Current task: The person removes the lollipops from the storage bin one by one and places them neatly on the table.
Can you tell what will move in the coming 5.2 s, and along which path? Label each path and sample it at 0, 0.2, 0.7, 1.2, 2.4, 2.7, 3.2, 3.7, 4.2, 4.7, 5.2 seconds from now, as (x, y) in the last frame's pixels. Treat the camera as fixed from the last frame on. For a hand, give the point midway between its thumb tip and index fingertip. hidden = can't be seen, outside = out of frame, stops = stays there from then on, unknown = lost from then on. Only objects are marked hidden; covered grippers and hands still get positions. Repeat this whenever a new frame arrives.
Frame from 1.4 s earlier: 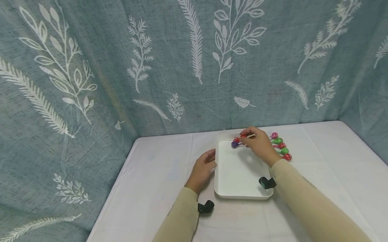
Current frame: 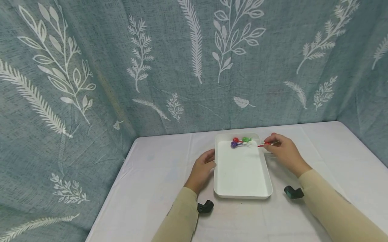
red lollipop: (267, 144) (270, 145) (276, 148) (285, 151) (287, 160) stops
right hand: (254, 143) (258, 143) (263, 146) (271, 149) (276, 159) (277, 158) (277, 159) (277, 159) (277, 158) (277, 146) (267, 138)

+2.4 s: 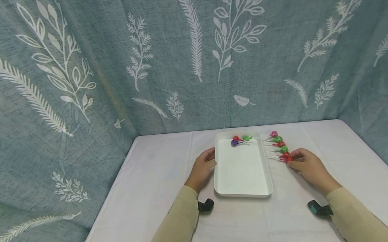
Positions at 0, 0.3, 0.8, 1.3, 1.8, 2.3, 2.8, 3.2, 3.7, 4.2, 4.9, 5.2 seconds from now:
right hand: (277, 159) (278, 158) (277, 158) (278, 159) (278, 158) (277, 146) (268, 137) (263, 132) (248, 130) (230, 128) (220, 129) (220, 134)

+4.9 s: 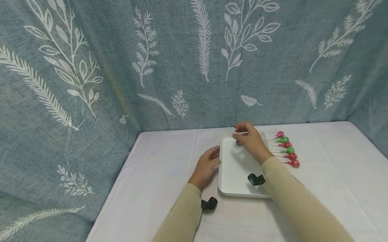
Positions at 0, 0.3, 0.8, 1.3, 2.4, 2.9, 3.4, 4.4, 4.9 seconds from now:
purple lollipop: (238, 143) (238, 143) (238, 144) (238, 145) (241, 145) (245, 137) (241, 139) (242, 129) (249, 127)
right hand: (226, 130) (225, 135) (225, 143) (227, 145) (230, 145) (232, 135) (233, 134) (232, 128) (239, 127)

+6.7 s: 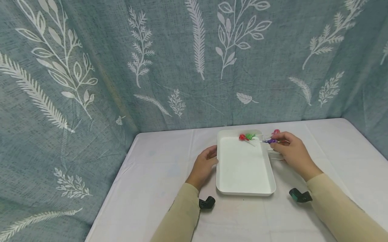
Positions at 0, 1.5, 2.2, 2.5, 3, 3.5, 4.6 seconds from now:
purple lollipop: (272, 141) (295, 157) (294, 167) stops
right hand: (261, 140) (281, 155) (282, 165) (285, 164) (285, 165) (285, 164) (288, 154)

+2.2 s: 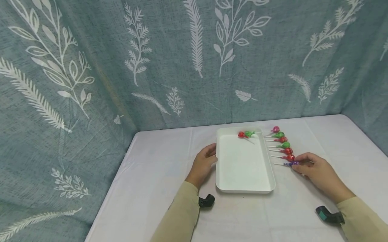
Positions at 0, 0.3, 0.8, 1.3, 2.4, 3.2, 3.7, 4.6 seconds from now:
right hand: (282, 161) (284, 161) (284, 161) (284, 160) (287, 151) (258, 145) (244, 139) (227, 129)

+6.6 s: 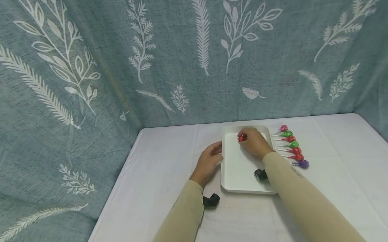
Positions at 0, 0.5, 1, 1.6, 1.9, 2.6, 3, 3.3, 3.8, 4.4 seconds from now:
red lollipop: (242, 138) (242, 138) (243, 135) (247, 127) (251, 121) (255, 119) (256, 119) (258, 120) (261, 121) (265, 122)
right hand: (231, 140) (233, 138) (234, 134) (236, 127) (239, 121) (243, 119) (245, 118) (246, 119) (249, 120) (253, 122)

